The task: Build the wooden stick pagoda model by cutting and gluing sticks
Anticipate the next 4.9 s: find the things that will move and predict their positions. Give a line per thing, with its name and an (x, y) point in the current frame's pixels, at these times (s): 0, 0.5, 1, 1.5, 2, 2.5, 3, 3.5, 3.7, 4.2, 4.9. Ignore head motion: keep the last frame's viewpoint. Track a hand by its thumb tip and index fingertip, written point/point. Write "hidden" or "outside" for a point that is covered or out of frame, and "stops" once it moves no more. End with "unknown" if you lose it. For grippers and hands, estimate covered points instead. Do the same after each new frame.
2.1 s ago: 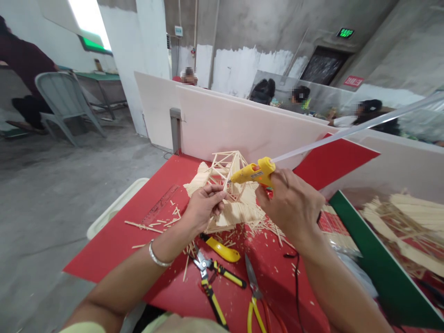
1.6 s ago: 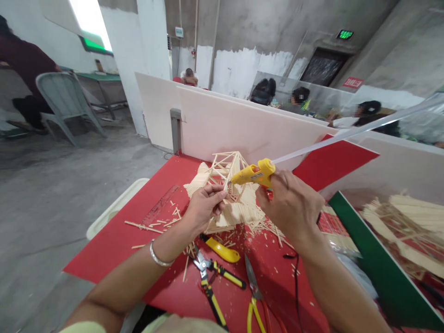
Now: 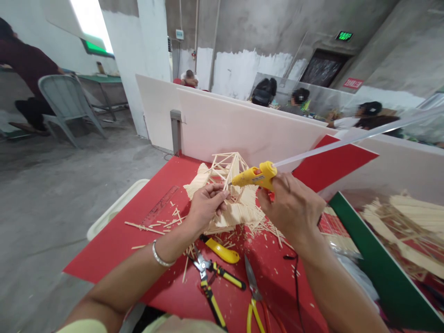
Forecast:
left hand: (232, 191)/(224, 189) (232, 191)/(225, 188) (230, 190)/(226, 192) (229, 191)/(225, 194) (229, 191)/(224, 194) (228, 191)/(224, 195) stops

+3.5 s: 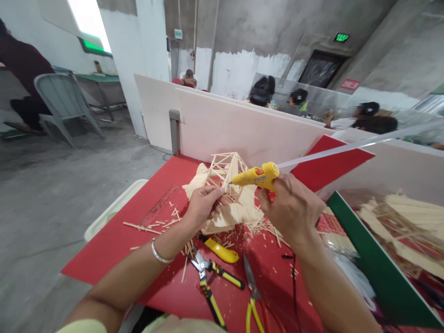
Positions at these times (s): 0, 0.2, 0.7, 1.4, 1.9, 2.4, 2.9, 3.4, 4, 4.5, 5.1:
right hand: (269, 186)/(274, 185) (269, 187)/(273, 185) (268, 188)/(272, 183) (266, 188)/(269, 183) (268, 192)/(271, 182) stops

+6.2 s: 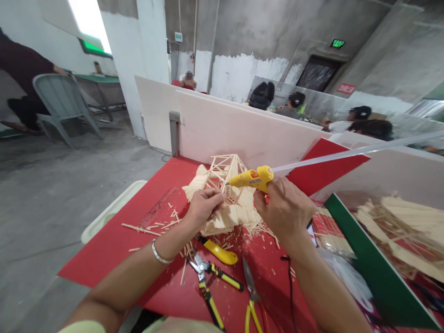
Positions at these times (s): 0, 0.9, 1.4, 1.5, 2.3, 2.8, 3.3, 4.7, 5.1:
yellow hot glue gun: (255, 179) (256, 179) (256, 179) (257, 180) (257, 180) (281, 197) (277, 266) stops
short wooden stick: (223, 189) (224, 188) (223, 190) (223, 190) (223, 190) (207, 196) (205, 239) hidden hidden
left hand: (226, 193)/(223, 198) (227, 193)/(223, 198) (226, 196)/(222, 196) (226, 196)/(223, 197) (227, 194)/(223, 197) (207, 198)/(204, 206) (206, 243)/(201, 255) (165, 235)/(169, 235) (171, 241)/(174, 244)
right hand: (264, 189)/(267, 182) (266, 189)/(270, 181) (266, 191)/(271, 182) (266, 191)/(272, 182) (267, 192)/(272, 184) (279, 213)/(297, 207) (279, 287)/(281, 284) (204, 252)/(203, 254) (182, 240)/(188, 238)

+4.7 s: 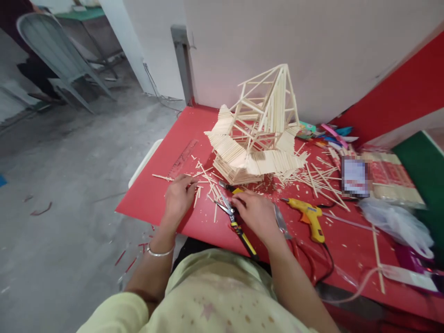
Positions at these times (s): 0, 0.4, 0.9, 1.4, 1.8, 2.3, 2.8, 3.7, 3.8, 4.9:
short wooden stick: hidden hidden hidden hidden hidden hidden (194, 188) (267, 178) (267, 187) (251, 199)
left hand: (193, 184)/(198, 184) (200, 190)/(203, 192) (188, 184)/(193, 183) (186, 188)/(191, 190) (184, 199)/(185, 201) (177, 194)/(181, 195) (194, 186)/(194, 188) (276, 185)/(268, 176) (274, 195)/(268, 187) (252, 198)/(247, 196)
right hand: (235, 198)/(234, 200) (211, 188)/(216, 187) (215, 186)/(218, 190) (231, 200)/(230, 198) (229, 216)/(228, 211) (233, 214)/(232, 210) (236, 213)/(232, 207) (291, 192)/(289, 175) (305, 209)/(299, 195) (270, 231)/(265, 221)

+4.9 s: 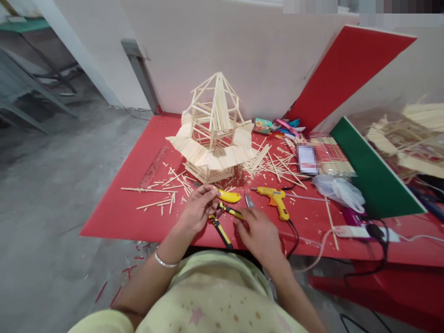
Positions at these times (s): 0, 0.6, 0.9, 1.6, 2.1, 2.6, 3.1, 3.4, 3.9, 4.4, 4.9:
short wooden stick: (217, 192) (191, 193) (184, 190) (191, 196) (192, 199) (190, 203) (191, 205) (191, 207) (188, 201) (210, 202) (216, 205)
black and yellow cutting pliers: (221, 219) (217, 217) (213, 227) (212, 213) (210, 213) (207, 215) (206, 218) (205, 219) (206, 212) (210, 216) (210, 216)
yellow-handled scissors: (250, 203) (250, 203) (250, 203) (250, 203) (250, 203) (250, 203) (250, 203) (250, 203) (250, 203) (253, 222) (254, 232)
left hand: (216, 191)/(214, 191) (193, 193)/(193, 190) (185, 191)/(185, 189) (192, 195)/(191, 195) (197, 199)/(195, 204) (195, 203)/(194, 208) (196, 205)/(196, 210) (196, 208)/(194, 214) (191, 200)/(190, 202) (209, 202)/(209, 205) (218, 206)/(216, 207)
right hand: (239, 218)/(235, 210) (223, 233)/(221, 219) (230, 240)/(206, 239) (215, 229)/(216, 201) (215, 230)/(215, 202) (215, 233)/(213, 207) (216, 235)/(213, 207) (218, 235)/(214, 210) (213, 223)/(219, 202) (266, 248)/(263, 228) (254, 243)/(260, 217)

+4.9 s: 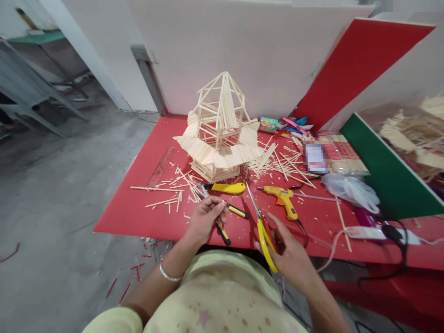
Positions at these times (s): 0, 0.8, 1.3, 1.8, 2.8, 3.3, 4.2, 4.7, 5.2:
short wooden stick: (223, 203) (207, 202) (203, 204) (203, 205) (202, 200) (203, 204) (208, 201) (210, 197) (207, 205)
yellow-handled scissors: (262, 228) (226, 216) (222, 218) (220, 219) (223, 216) (220, 217) (223, 218) (229, 217) (223, 219)
left hand: (224, 204)/(223, 205) (217, 200)/(214, 205) (211, 203)/(211, 206) (210, 205)/(209, 207) (206, 199)/(205, 198) (207, 203)/(205, 202) (209, 200)/(209, 203) (207, 196)/(206, 199) (210, 202)/(207, 202)
right hand: (261, 242)/(267, 216) (223, 225)/(228, 206) (220, 227)/(225, 207) (221, 226)/(223, 211) (224, 224)/(228, 206) (222, 224)/(226, 206) (227, 224)/(228, 209) (230, 223)/(234, 206) (223, 226)/(228, 206)

